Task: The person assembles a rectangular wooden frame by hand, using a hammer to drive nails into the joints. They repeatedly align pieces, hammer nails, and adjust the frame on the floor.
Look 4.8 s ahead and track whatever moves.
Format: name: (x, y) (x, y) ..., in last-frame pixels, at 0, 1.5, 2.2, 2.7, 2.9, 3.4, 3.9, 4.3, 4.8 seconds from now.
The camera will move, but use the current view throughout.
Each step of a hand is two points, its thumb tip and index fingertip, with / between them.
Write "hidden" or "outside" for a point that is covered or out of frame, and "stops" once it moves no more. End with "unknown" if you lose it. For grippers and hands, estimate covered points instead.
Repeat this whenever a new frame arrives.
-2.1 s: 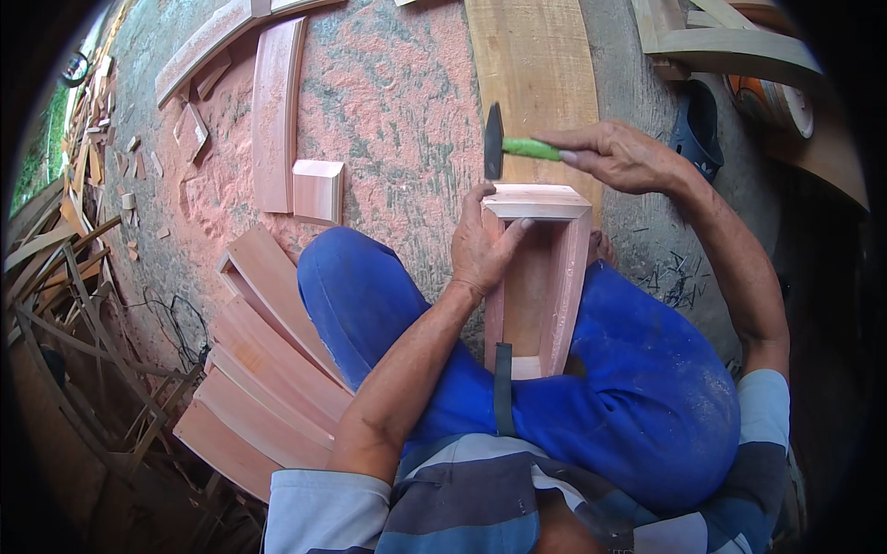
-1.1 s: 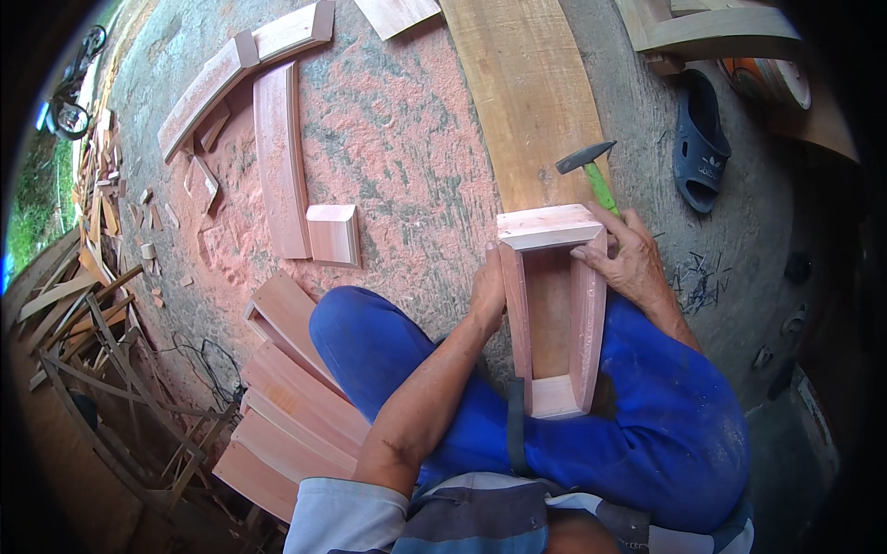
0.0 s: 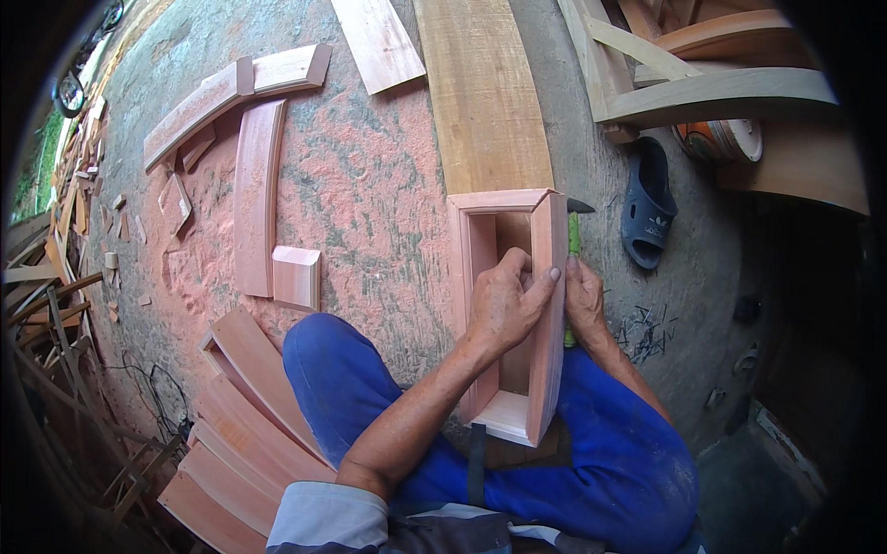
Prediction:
hammer with green handle: (574, 238) (553, 231) (541, 245) (562, 206) (557, 208) (574, 204) (598, 233) (583, 219) (572, 209)
rectangular pinkish wooden frame: (507, 313) (522, 343) (516, 340) (524, 338) (524, 338) (524, 338) (512, 343) stops
small metal nail: hidden hidden hidden (537, 248) (534, 239) (531, 252) (535, 266) stops
left hand: (550, 272)/(529, 278) (500, 272)/(466, 240) (475, 274)/(464, 266) (521, 238)/(517, 217) (538, 235)/(533, 218) (526, 240)/(524, 243) (529, 258)/(524, 266) stops
right hand: (567, 259)/(553, 264) (549, 282)/(538, 255) (537, 297)/(532, 276) (544, 255)/(540, 249) (542, 252)/(537, 250) (574, 241)/(566, 216) (606, 265)/(602, 242) (611, 243)/(591, 218) (605, 221)/(581, 199)

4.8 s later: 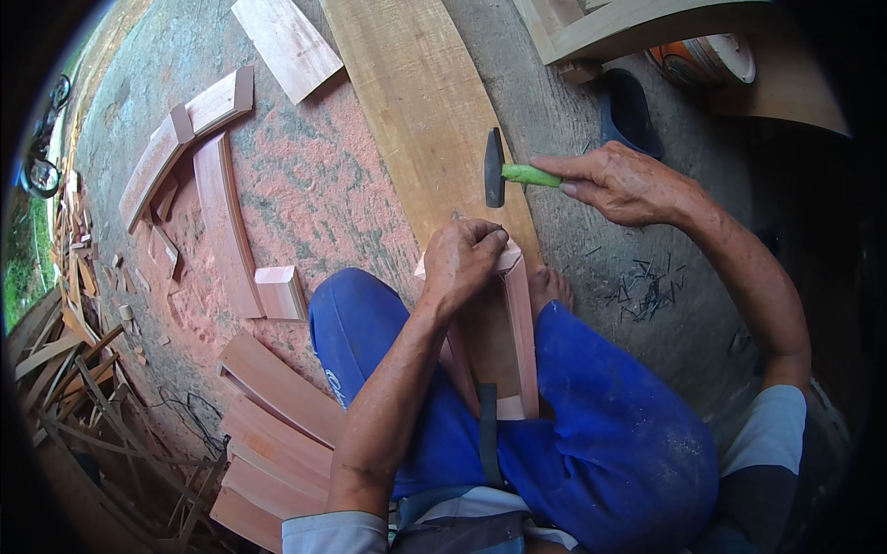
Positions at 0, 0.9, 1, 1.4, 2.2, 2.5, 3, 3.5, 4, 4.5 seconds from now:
hammer with green handle: (525, 175) (543, 157) (545, 187) (556, 183) (523, 125) (534, 102) (537, 212) (548, 107) (544, 72) (541, 219)
left hand: (499, 234)/(497, 240) (522, 269)/(486, 240) (536, 288)/(475, 247) (534, 285)/(480, 251) (533, 285)/(481, 251) (529, 284)/(477, 252) (527, 286)/(479, 254) stops
right hand: (567, 183)/(537, 161) (577, 194)/(543, 162) (578, 218)/(559, 178) (591, 213)/(570, 177) (565, 155)/(535, 127) (574, 145)/(546, 114) (567, 180)/(539, 153) (577, 160)/(551, 129) (574, 151)/(551, 119) (569, 190)/(543, 159)

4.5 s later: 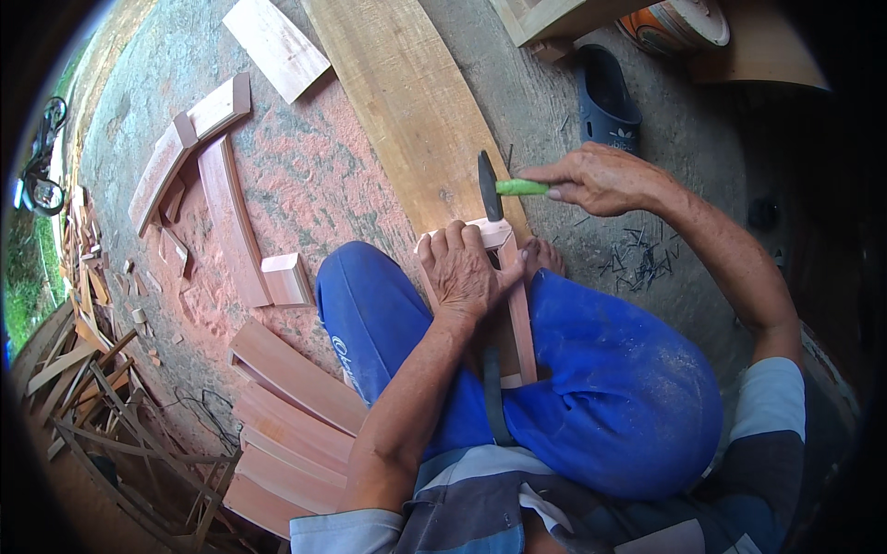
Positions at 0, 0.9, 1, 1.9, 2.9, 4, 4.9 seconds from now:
hammer with green handle: (518, 187) (521, 192) (532, 155) (544, 185) (524, 178) (529, 188) (517, 213)
left hand: (520, 258)/(471, 231) (520, 264)/(471, 236) (518, 262)/(469, 234) (509, 275)/(449, 227) (517, 284)/(468, 240) (518, 286)/(472, 247) (519, 289)/(472, 249)
right hand: (542, 158)/(515, 132) (551, 209)/(528, 179) (556, 189)/(542, 154) (548, 225)/(554, 203) (555, 184)/(534, 158) (549, 208)/(532, 172) (538, 226)/(521, 204)

